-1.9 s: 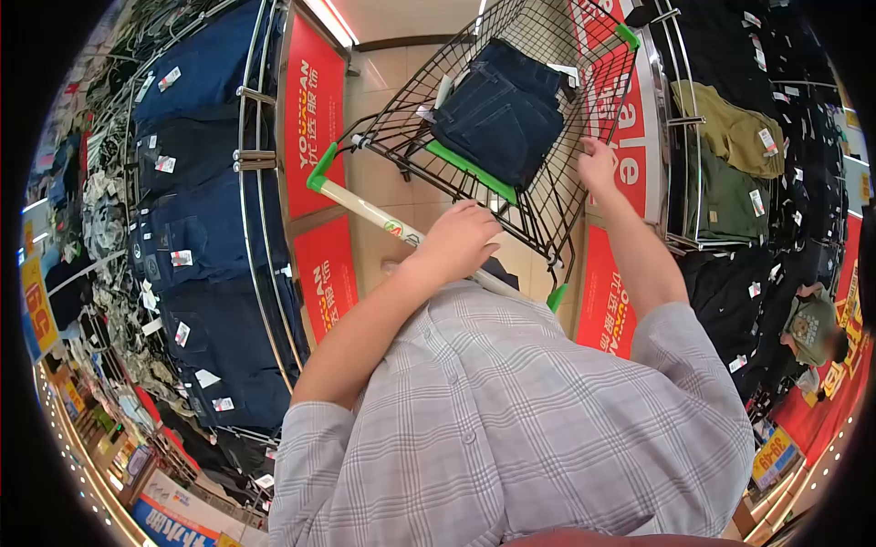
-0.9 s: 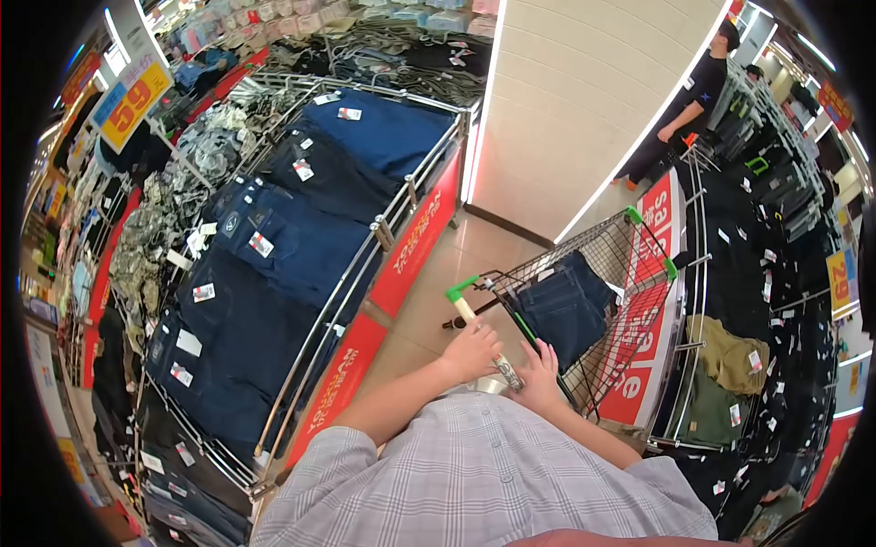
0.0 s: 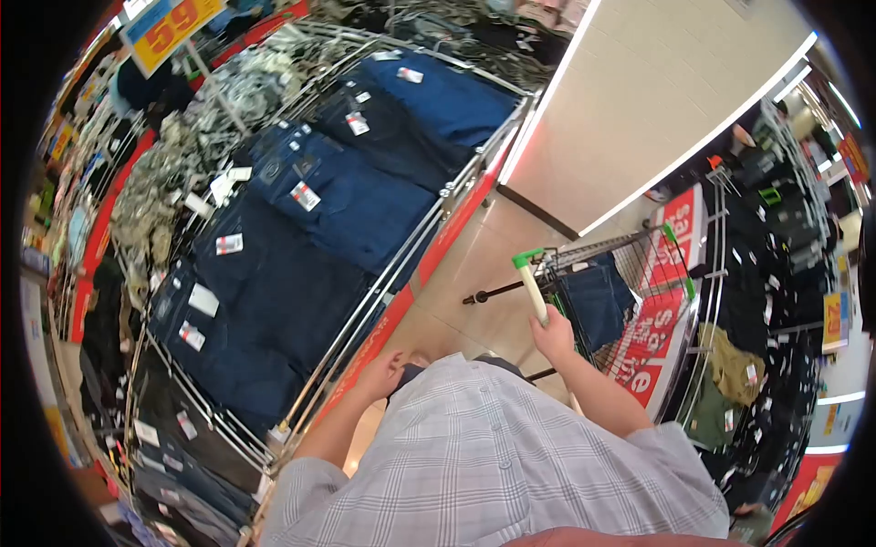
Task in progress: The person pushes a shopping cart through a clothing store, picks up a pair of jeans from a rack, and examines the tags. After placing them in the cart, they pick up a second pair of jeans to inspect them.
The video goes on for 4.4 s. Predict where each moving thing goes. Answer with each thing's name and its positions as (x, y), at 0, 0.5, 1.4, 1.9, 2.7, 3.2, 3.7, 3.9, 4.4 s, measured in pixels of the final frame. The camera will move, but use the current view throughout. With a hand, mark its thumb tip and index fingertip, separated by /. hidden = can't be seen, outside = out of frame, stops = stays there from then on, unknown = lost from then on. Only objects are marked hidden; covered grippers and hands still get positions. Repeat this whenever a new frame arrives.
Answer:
wire shopping cart with green trim: (605, 301) (628, 298) (672, 247) (682, 237) (674, 217) (675, 212) (662, 200) (658, 195) (629, 194)
dark denim jeans with R patch: (382, 138) (382, 138) (382, 138) (382, 138) (382, 138) (384, 138) (398, 123) (377, 139) (444, 159)
left hand: (401, 370)/(399, 353) (394, 363)/(396, 351) (446, 310)/(446, 299) (476, 274)/(477, 263) (445, 179)/(440, 166) (450, 166)/(448, 151) (461, 166)/(458, 164) (440, 160)/(419, 154) (455, 159)/(450, 160)
right hand: (533, 317)/(543, 314) (543, 316)/(552, 312) (596, 318)/(602, 320) (615, 314)/(620, 316) (607, 298)/(611, 303) (607, 298)/(610, 302) (607, 295)/(610, 300) (609, 295)/(613, 300) (603, 301)/(609, 304)

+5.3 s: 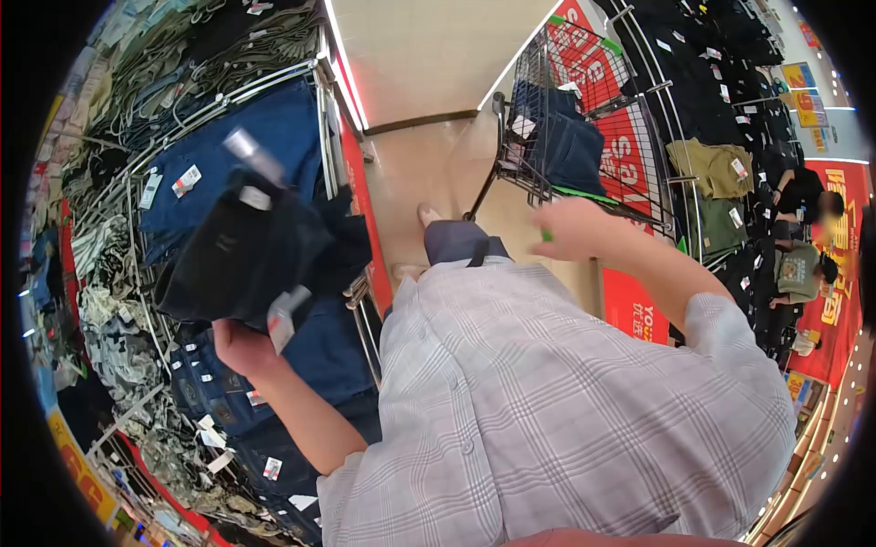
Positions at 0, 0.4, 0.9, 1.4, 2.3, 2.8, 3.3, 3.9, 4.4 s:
dark denim jeans with R patch: (246, 257) (360, 181) (432, 93) (387, 101) (375, 106) (367, 108) (368, 108) (363, 119) (361, 119)
left hand: (214, 311)/(217, 282) (299, 196)/(282, 170) (399, 104)/(405, 93) (223, 154)/(244, 139) (217, 145)/(233, 132) (214, 143)/(221, 138) (207, 146)/(225, 142) (213, 146)/(240, 146) (211, 154)/(236, 140)
right hand: (539, 253)/(538, 224) (388, 172)/(387, 142) (432, 164)/(419, 107) (543, 21)/(521, 19) (536, 34)/(518, 24) (515, 4)/(501, 12) outside outside outside/(498, 1)

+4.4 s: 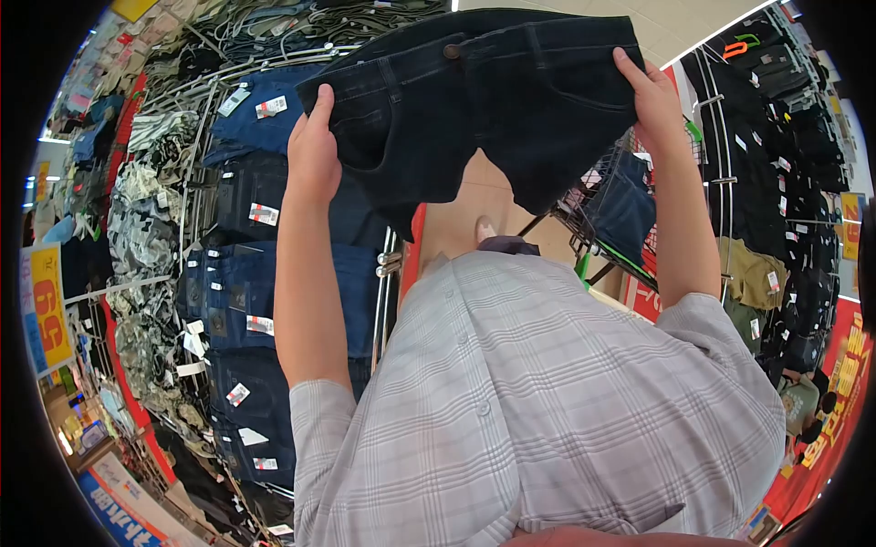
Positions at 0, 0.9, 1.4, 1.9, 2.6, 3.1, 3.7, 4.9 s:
dark denim jeans with R patch: (465, 109) (494, 143) (484, 152) (437, 161) (454, 180) stops
left hand: (326, 85)/(349, 85) (446, 135)/(402, 95) (446, 127)/(451, 127) (378, 117)/(404, 121) (420, 213)/(414, 171) (418, 217)/(412, 177) (421, 217)/(414, 180) (427, 213)/(416, 173)
right hand: (618, 54)/(603, 54) (543, 94)/(522, 91) (544, 86)/(515, 97) (490, 155)/(479, 144) (500, 121)/(485, 129) (509, 110)/(480, 119) (509, 109)/(482, 120) (519, 104)/(494, 114)

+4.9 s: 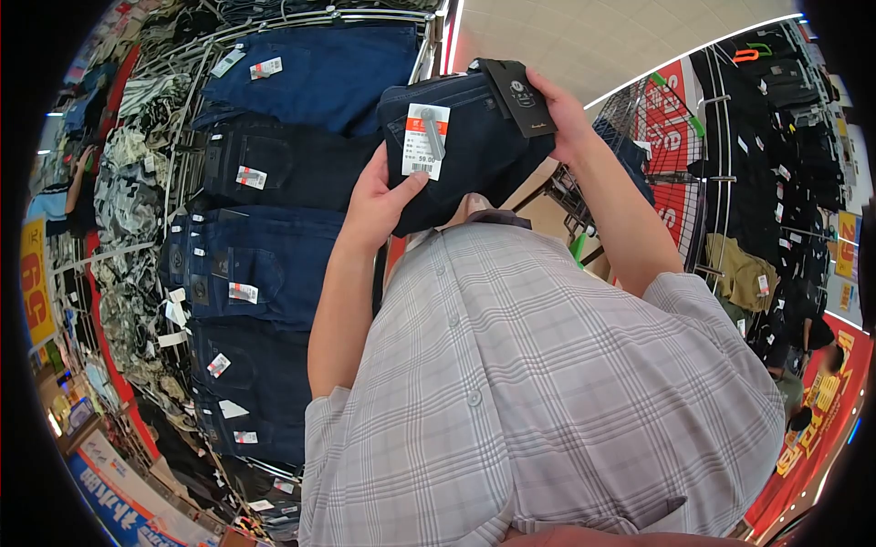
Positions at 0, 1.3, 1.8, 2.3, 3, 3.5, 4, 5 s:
dark denim jeans with R patch: (463, 142) (464, 146) (465, 145) (464, 142) (454, 129) (428, 146) (400, 141) (338, 106)
left hand: (427, 175)/(417, 134) (424, 192)/(418, 136) (431, 186)/(420, 135) (430, 186)/(418, 134) (412, 160)/(386, 128) (424, 165)/(415, 141) (327, 153)/(353, 144) (277, 139)/(316, 116)
right hand: (530, 72)/(503, 80) (536, 67)/(502, 79) (536, 66)/(500, 81) (535, 63)/(499, 78) (513, 72)/(493, 79) (409, 209)/(400, 182) (460, 114)/(440, 96) (398, 170)/(359, 139)

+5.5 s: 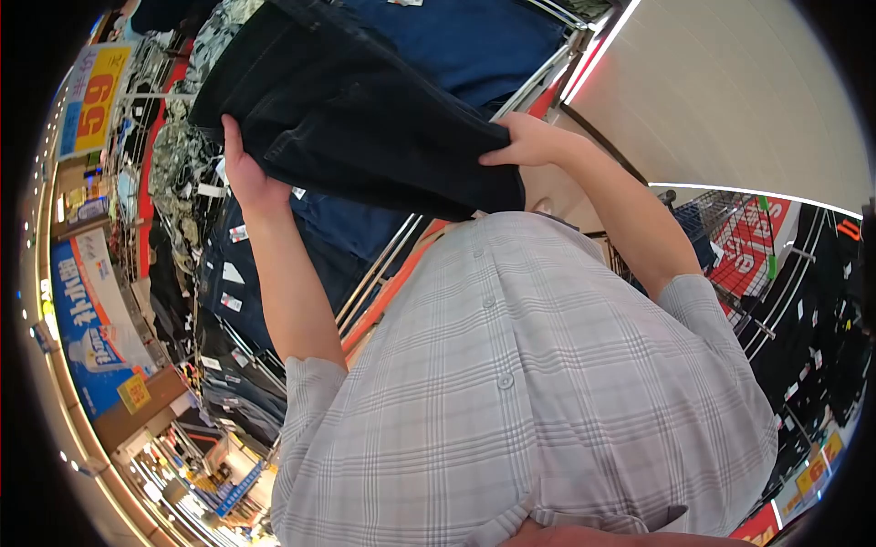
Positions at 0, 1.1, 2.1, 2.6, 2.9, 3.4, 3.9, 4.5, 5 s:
dark denim jeans with R patch: (353, 120) (337, 149) (371, 117) (396, 117) (423, 129) (465, 151) (456, 148) (434, 155) (470, 160)
left hand: (225, 118)/(256, 90) (198, 193)/(225, 143) (267, 132)/(305, 100) (296, 108)/(336, 88) (324, 117)/(389, 108) (393, 163)/(430, 167) (395, 184)/(413, 163) (398, 182)/(405, 160) (443, 202)/(443, 159)
right hand: (487, 159)/(487, 149) (476, 150)/(485, 141) (502, 156)/(513, 106) (453, 179)/(448, 144) (476, 134)/(466, 128) (508, 131)/(490, 129) (499, 161)/(497, 139) (491, 192)/(488, 162) (502, 161)/(501, 136)

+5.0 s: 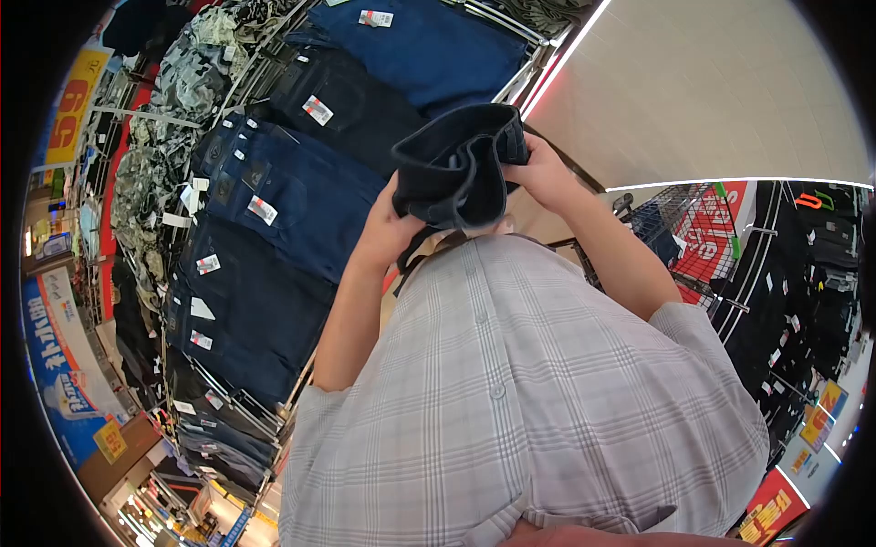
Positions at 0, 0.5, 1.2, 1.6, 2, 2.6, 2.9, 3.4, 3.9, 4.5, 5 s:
dark denim jeans with R patch: (458, 167) (453, 167) (462, 186) (460, 184) (460, 193) (453, 190) (460, 174) (450, 162) (424, 166) (423, 176) (417, 164)
left hand: (435, 208)/(432, 166) (396, 183)/(408, 167) (419, 204)/(424, 192) (393, 191)/(407, 185) (393, 190)/(400, 178) (387, 219)/(360, 166) (400, 213)/(366, 149) (376, 189)/(354, 138) (341, 184)/(332, 158) (342, 216)/(338, 188) (352, 221)/(347, 208)
right hand: (489, 166)/(485, 144) (537, 199)/(498, 165) (509, 181)/(494, 163) (525, 171)/(500, 144) (552, 176)/(511, 152) (559, 184)/(514, 156) (550, 172)/(537, 106) (547, 147)/(553, 85) (525, 183)/(519, 110) (528, 171)/(520, 142) (516, 129)/(515, 110)

